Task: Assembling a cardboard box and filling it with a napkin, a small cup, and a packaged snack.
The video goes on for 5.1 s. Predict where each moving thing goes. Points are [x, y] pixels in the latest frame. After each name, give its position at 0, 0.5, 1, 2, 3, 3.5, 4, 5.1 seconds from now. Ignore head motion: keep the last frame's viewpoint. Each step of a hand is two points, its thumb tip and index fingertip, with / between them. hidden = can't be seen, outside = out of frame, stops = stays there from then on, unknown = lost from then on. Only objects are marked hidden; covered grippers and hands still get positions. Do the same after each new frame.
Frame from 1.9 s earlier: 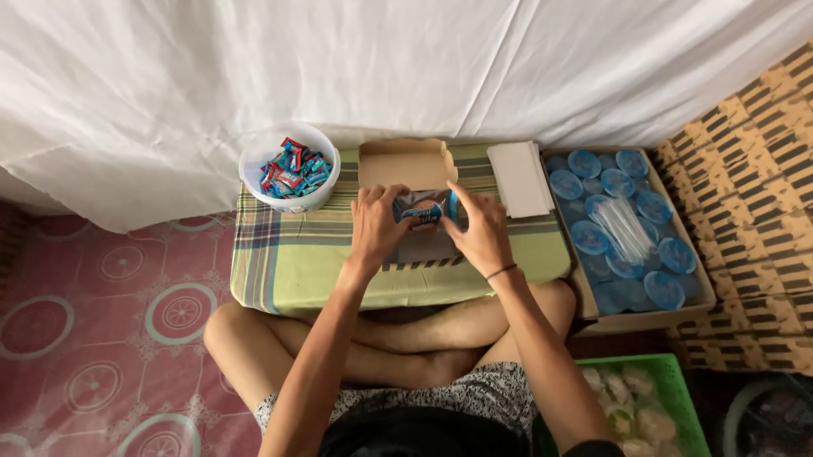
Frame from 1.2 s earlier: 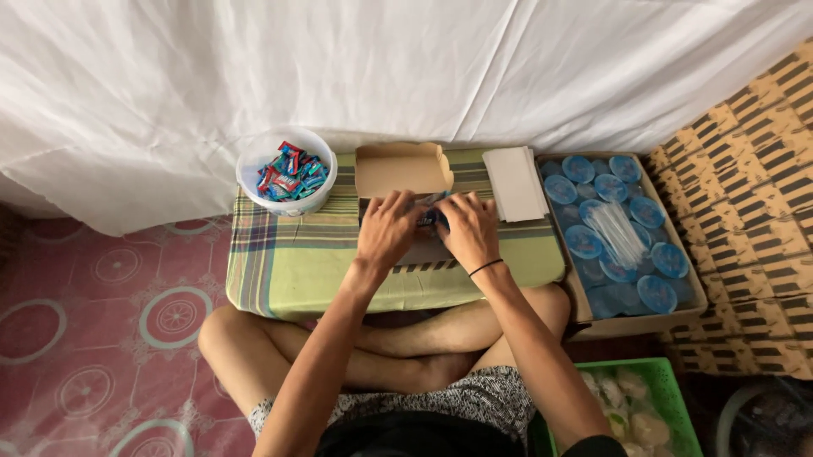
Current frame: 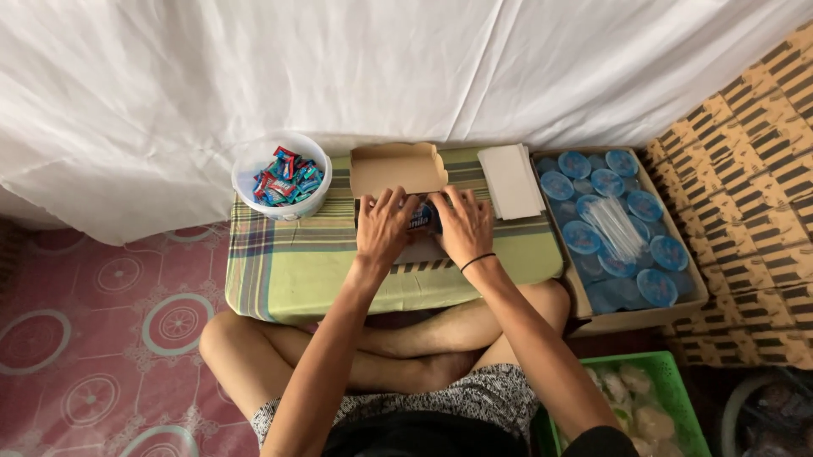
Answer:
wrapped pink and white cake: hidden hidden hidden hidden [656, 374] [646, 340] [441, 318] [420, 336]
left hand: [412, 237]/[411, 207] [411, 240]/[411, 202] [356, 229]/[336, 202] [389, 280]/[367, 223] [392, 278]/[366, 225] [374, 277]/[342, 234] [414, 314]/[417, 283] [400, 302]/[394, 304]
right hand: [441, 229]/[435, 201] [444, 231]/[437, 200] [447, 216]/[453, 193] [638, 322]/[641, 310] [648, 375]/[661, 371] [674, 349]/[677, 341] [456, 310]/[456, 285] [425, 320]/[429, 313]

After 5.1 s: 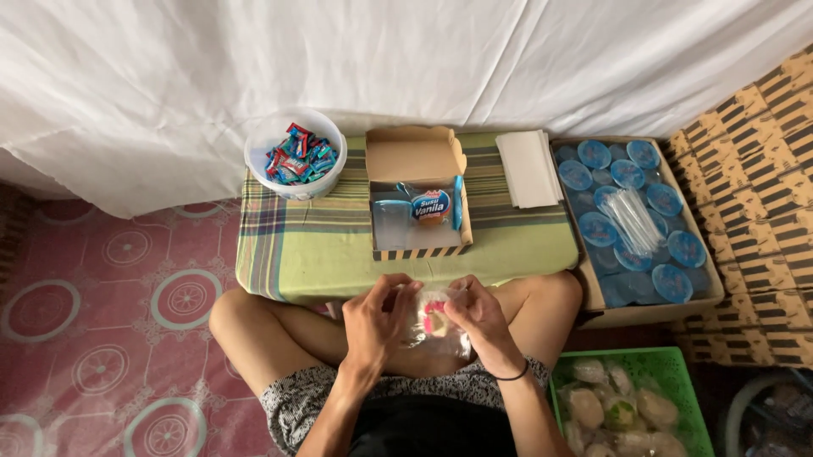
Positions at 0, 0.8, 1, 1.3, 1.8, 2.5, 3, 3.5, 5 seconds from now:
wrapped pink and white cake: [436, 319] [437, 312] [437, 304] stops
left hand: [417, 283]/[410, 285] [417, 284]/[417, 322] [422, 278]/[425, 304] [427, 271]/[433, 278] [413, 270]/[419, 282] [420, 275]/[425, 275] [420, 276]/[424, 276] [432, 278]/[425, 269] [426, 315]/[422, 278]
right hand: [442, 302]/[445, 295] [459, 286]/[454, 290] [459, 279]/[451, 279] [459, 274]/[455, 278] [467, 269]/[478, 252] [455, 305]/[464, 268] [454, 308]/[462, 272] [458, 308]/[446, 282] [442, 335]/[440, 282]

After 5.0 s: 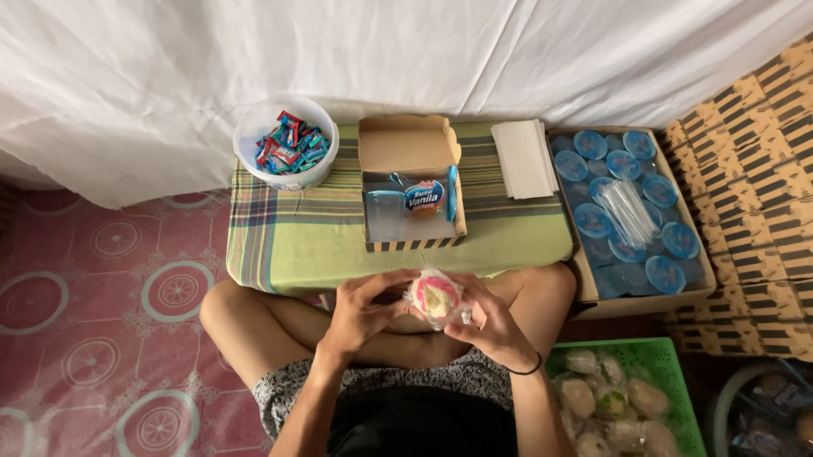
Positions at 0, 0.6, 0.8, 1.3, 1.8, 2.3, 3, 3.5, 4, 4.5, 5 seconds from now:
wrapped pink and white cake: [434, 297] [442, 269] [443, 252] [446, 222] [434, 220] [429, 221] [432, 228] stops
left hand: [420, 310]/[416, 273] [434, 282]/[418, 277] [434, 267]/[416, 251] [430, 232]/[422, 220] [411, 221]/[408, 199] [402, 222]/[422, 196] [418, 237]/[414, 216] [404, 224]/[407, 201] [265, 147]/[279, 143] [279, 171]/[282, 154] [313, 175]/[327, 173]
right hand: [437, 330]/[435, 277] [443, 282]/[471, 249] [454, 264]/[469, 261] [461, 241]/[472, 233] [440, 238]/[456, 217] [450, 230]/[443, 214] [453, 234]/[445, 214] [444, 213]/[440, 191] [467, 206]/[472, 186] [470, 211]/[471, 193] [490, 208]/[482, 207]

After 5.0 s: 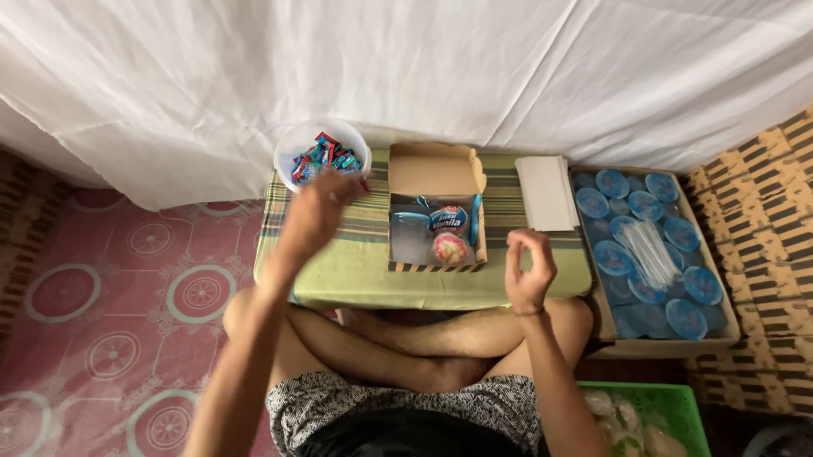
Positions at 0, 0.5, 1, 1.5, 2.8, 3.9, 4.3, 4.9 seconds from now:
small blue and red candy: [361, 185] [434, 285] [442, 292] [448, 281] hidden hidden hidden hidden
left hand: [354, 189]/[366, 189] [441, 293]/[435, 275] [442, 294]/[439, 290] [445, 294]/[439, 286] [394, 188]/[387, 172] [388, 209]/[391, 194] [388, 222]/[389, 201] [386, 265]/[397, 235]
right hand: [514, 237]/[507, 234] [449, 289]/[446, 279] [451, 295]/[450, 287] [459, 277]/[456, 267] [492, 221]/[496, 205] [487, 217]/[501, 195] [480, 234]/[491, 197] [476, 272]/[481, 238]

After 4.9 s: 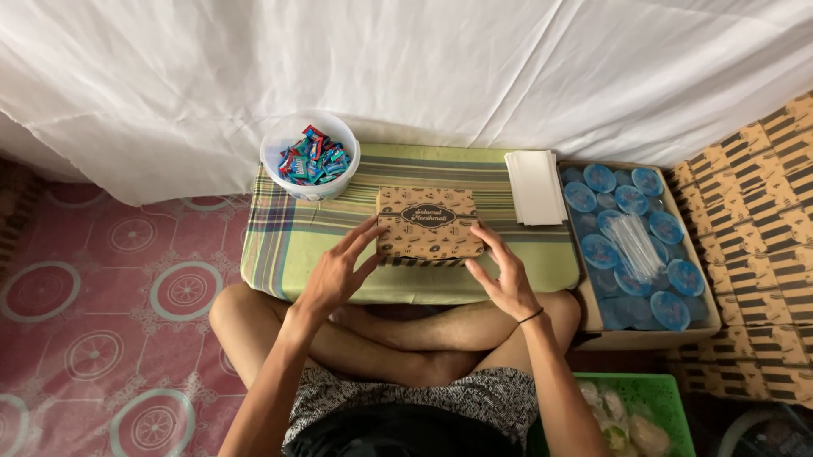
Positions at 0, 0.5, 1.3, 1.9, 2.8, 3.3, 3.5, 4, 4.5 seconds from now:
left hand: [376, 257]/[387, 226] [384, 266]/[388, 230] [429, 254]/[440, 245] [437, 251]/[442, 249] [394, 255]/[396, 251] [392, 252]/[384, 242] [389, 252]/[385, 242] [398, 201]/[382, 195] [385, 208]/[379, 196]
right hand: [467, 262]/[471, 228] [472, 257]/[471, 233] [444, 255]/[437, 241] [439, 253]/[440, 245] [466, 257]/[470, 254] [469, 256]/[482, 242] [467, 254]/[476, 247] [474, 208]/[488, 202] [466, 209]/[478, 203]

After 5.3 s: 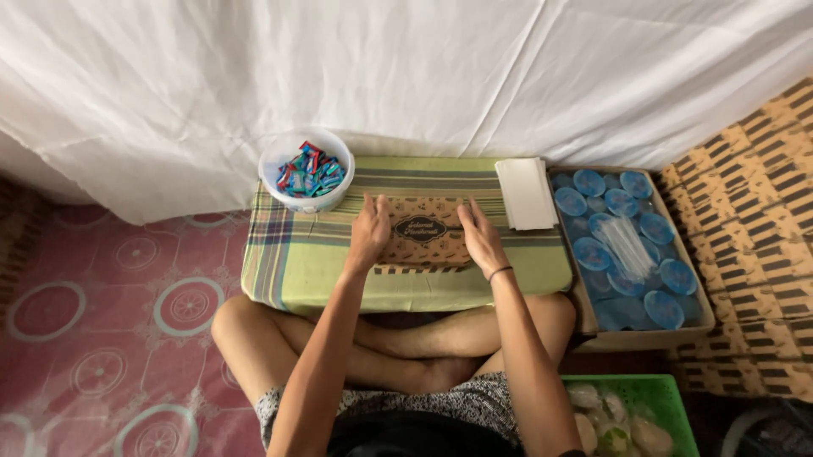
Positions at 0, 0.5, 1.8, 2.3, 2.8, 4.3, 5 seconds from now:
patterned cardboard snack box: [422, 234] [425, 230] [423, 225] [414, 235] [341, 265] [192, 245] [189, 202]
left hand: [381, 197]/[370, 196] [381, 192]/[378, 187] [396, 285]/[381, 230] [385, 277]/[375, 239] [355, 339]/[281, 315] [214, 272]/[160, 258] [205, 236]/[189, 231]
right hand: [460, 204]/[473, 199] [466, 196]/[464, 186] [462, 232]/[468, 226] [449, 237]/[463, 226] [390, 279]/[396, 248] [420, 246]/[418, 236] [421, 248]/[416, 242]

